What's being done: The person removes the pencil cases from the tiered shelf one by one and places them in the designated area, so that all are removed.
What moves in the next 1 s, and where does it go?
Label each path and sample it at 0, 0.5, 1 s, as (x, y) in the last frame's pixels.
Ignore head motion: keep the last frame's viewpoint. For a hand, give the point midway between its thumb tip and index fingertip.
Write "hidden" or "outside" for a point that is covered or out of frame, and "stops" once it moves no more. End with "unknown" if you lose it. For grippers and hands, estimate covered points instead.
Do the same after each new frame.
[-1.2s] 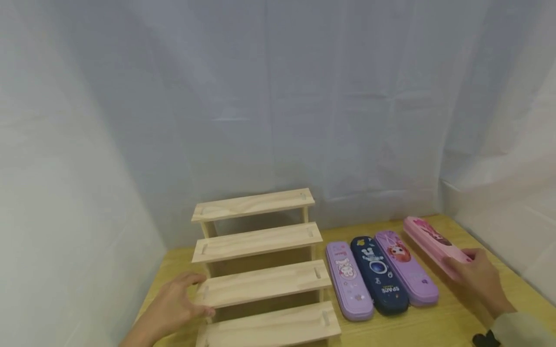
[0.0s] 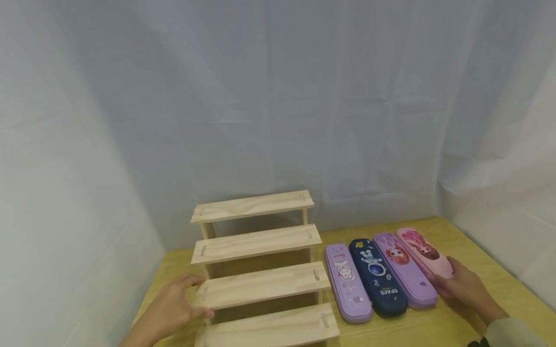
right hand: (427, 261) (431, 255) (426, 231)

